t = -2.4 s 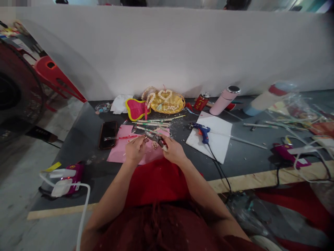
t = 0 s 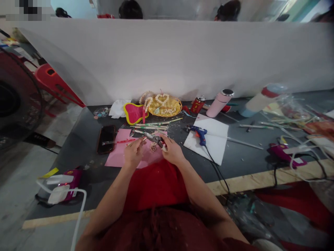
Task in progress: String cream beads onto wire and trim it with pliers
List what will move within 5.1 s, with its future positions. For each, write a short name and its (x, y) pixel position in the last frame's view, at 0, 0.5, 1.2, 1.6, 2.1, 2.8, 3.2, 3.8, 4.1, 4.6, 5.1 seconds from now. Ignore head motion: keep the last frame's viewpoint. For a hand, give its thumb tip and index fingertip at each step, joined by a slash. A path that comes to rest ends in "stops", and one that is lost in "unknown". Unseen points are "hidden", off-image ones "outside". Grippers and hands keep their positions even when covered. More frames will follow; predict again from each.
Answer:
red-handled cutting pliers: (158, 140) (167, 147) (184, 144) stops
left hand: (142, 143)/(145, 140) (144, 143)/(146, 141) (145, 143)/(146, 140) (150, 146)/(149, 145) (152, 148)/(152, 148) (147, 143)/(146, 143) (146, 143)/(146, 143) (147, 143)/(148, 141) (147, 143)/(147, 142) (148, 143)/(148, 143) (151, 146)/(151, 144)
right hand: (162, 148)/(160, 135) (169, 158)/(169, 143) (183, 152)/(189, 142) (159, 142)/(157, 155) (157, 146)/(156, 156) (162, 141)/(161, 156) (157, 146)/(157, 145) (157, 147)/(155, 147) (156, 148)/(154, 148) (154, 148)/(153, 151) (153, 149)/(157, 157)

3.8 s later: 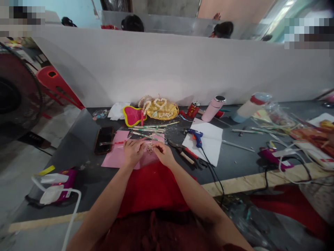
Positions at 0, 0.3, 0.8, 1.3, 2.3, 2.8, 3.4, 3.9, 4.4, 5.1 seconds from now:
red-handled cutting pliers: (180, 149) (180, 149) (180, 149) (180, 149) (182, 149) (185, 136) (157, 134) (150, 140) stops
left hand: (145, 144)/(146, 142) (145, 144)/(145, 143) (146, 144)/(146, 144) (148, 146)/(148, 145) (151, 147)/(152, 146) (143, 136)/(144, 135) (138, 138)/(139, 134) (140, 138)/(141, 139) (142, 139)/(143, 143) (142, 141)/(144, 142)
right hand: (154, 147)/(153, 148) (154, 149)/(151, 149) (152, 149)/(151, 151) (151, 150)/(154, 158) (187, 155)/(188, 152) (183, 144)/(183, 144) (159, 145)/(157, 137) (155, 149)/(152, 141) (154, 148)/(152, 141) (154, 150)/(153, 135)

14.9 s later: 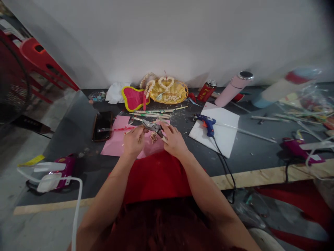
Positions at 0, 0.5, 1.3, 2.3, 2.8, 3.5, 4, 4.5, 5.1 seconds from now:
red-handled cutting pliers: (158, 129) (159, 130) (161, 129) (164, 134) (181, 129) (178, 129) stops
thin wooden stick: (142, 128) (144, 129) (148, 125) (149, 129) (144, 123) hidden hidden hidden hidden
left hand: (144, 131)/(147, 132) (145, 131)/(147, 132) (148, 127)/(152, 132) (154, 130)/(153, 137) (145, 124)/(147, 127) (148, 136)/(153, 137) (148, 132)/(152, 133) (145, 132)/(147, 131) (149, 135)/(151, 136)
right hand: (165, 140)/(160, 122) (166, 139)/(160, 124) (166, 140)/(163, 124) (171, 142)/(163, 128) (180, 138)/(181, 125) (155, 129)/(154, 147) (160, 129)/(159, 141) (159, 138)/(154, 134) (167, 136)/(159, 133)

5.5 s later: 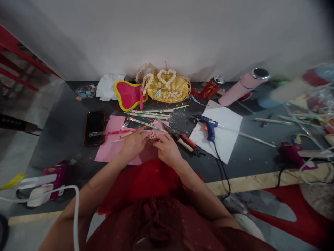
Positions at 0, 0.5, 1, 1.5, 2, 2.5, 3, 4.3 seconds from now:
left hand: (147, 137)/(149, 137) (141, 141)/(141, 139) (146, 140)/(150, 136) (147, 142)/(152, 137) (150, 144)/(153, 140) (149, 143)/(153, 140) stops
right hand: (160, 145)/(151, 144) (159, 142)/(155, 139) (157, 143)/(153, 141) (158, 142)/(156, 139) (156, 143)/(157, 140) (154, 143)/(152, 143) stops

